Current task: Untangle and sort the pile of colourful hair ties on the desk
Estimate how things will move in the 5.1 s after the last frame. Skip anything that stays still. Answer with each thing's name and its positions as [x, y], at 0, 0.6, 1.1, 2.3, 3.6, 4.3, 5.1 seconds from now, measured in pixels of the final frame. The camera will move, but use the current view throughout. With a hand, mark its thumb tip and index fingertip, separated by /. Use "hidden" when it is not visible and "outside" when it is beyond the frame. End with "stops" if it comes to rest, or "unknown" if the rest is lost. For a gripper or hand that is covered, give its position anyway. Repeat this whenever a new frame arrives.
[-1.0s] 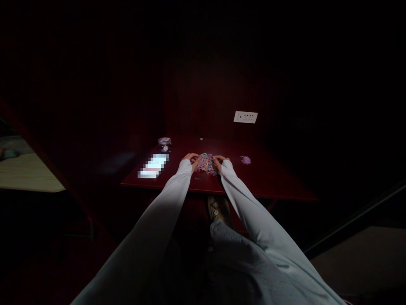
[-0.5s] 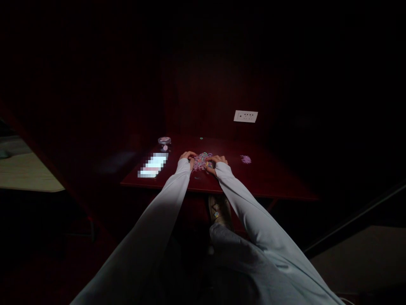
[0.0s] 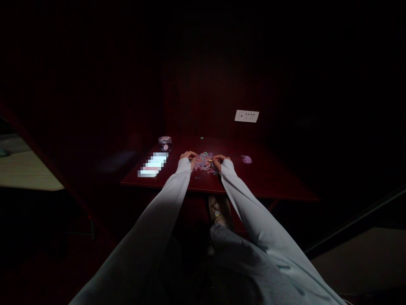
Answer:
left hand: [193, 159]/[197, 158] [188, 153]/[193, 157] [196, 160]/[198, 159] [197, 149]/[200, 152] [199, 158]/[200, 157] [203, 159]/[205, 157] [196, 148]/[203, 152]

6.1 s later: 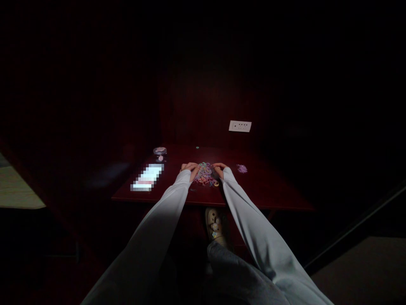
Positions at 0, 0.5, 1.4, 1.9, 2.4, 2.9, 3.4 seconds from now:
left hand: [199, 166]/[201, 169] [187, 159]/[194, 164] [187, 159]/[194, 166] [191, 164]/[195, 167] [194, 167]/[195, 169] stops
right hand: [211, 164]/[213, 167] [205, 168]/[211, 170] [200, 178]/[201, 175] [208, 166]/[209, 171] [215, 161]/[215, 171] [209, 169]/[213, 174] [216, 171]/[219, 175]

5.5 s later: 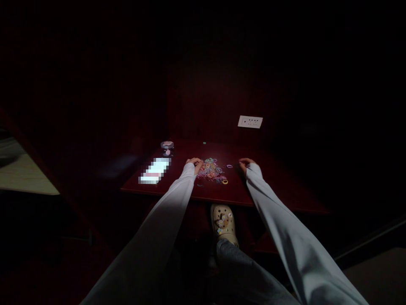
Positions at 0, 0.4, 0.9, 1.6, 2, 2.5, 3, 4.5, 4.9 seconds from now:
left hand: [201, 163]/[203, 167] [200, 163]/[202, 166] [199, 161]/[202, 164] [209, 164]/[210, 171] [207, 164]/[208, 168] [208, 166]/[209, 170] [203, 163]/[204, 167] [192, 154]/[198, 164] [194, 159]/[198, 164]

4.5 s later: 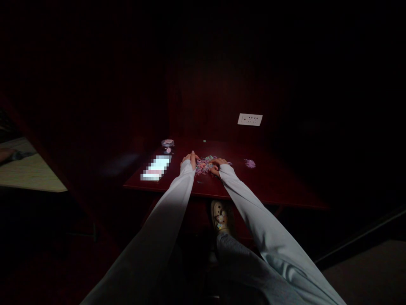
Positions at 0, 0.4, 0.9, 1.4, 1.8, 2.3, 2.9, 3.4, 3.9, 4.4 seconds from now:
pile of colourful hair ties: [206, 165] [209, 166] [214, 167] [214, 167] [212, 166] [209, 166] [208, 167] [209, 166] [205, 165] [205, 165]
left hand: [192, 152]/[198, 161] [194, 156]/[198, 161] [210, 173]/[212, 164] [204, 165]/[207, 164] [202, 162]/[202, 160] [200, 159]/[199, 158] [199, 156]/[197, 156] [203, 153]/[200, 157] [191, 147]/[198, 156] [177, 147]/[196, 150]
right hand: [209, 168]/[208, 163] [216, 158]/[219, 160] [218, 157]/[221, 159] [218, 155]/[221, 158] [217, 156]/[221, 159] [213, 160]/[218, 160] [215, 159]/[216, 160] [217, 157]/[215, 159] [202, 171]/[198, 167] [202, 170]/[197, 167]

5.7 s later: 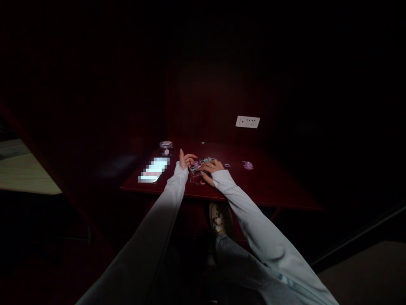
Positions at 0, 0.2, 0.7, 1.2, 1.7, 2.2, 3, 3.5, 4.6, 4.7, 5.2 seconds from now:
pile of colourful hair ties: [202, 166] [203, 165] [203, 167] [205, 168] [210, 168] [206, 170] [205, 167] [208, 168] stops
right hand: [201, 172]/[196, 171] [197, 179]/[190, 177] [209, 165]/[208, 167] [220, 162]/[216, 161] [228, 163]/[227, 160] [222, 161]/[219, 159] [205, 170]/[206, 171] [214, 159]/[215, 164] [225, 164]/[222, 164] [224, 165]/[221, 165] [215, 165]/[212, 166]

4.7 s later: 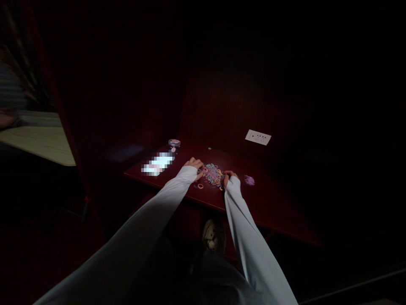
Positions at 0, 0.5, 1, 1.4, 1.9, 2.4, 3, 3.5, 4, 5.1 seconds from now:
left hand: [202, 171]/[203, 170] [204, 166]/[202, 168] [207, 163]/[208, 167] [208, 174]/[210, 171] [207, 171]/[209, 169] [205, 163]/[206, 167] [202, 162]/[205, 165] [208, 172]/[208, 169] stops
right hand: [226, 174]/[222, 174] [217, 172]/[214, 172] [222, 171]/[219, 171] [212, 177]/[211, 173] [216, 170]/[215, 170] [221, 166]/[222, 169] [224, 165]/[225, 168] [226, 167]/[226, 167] unknown

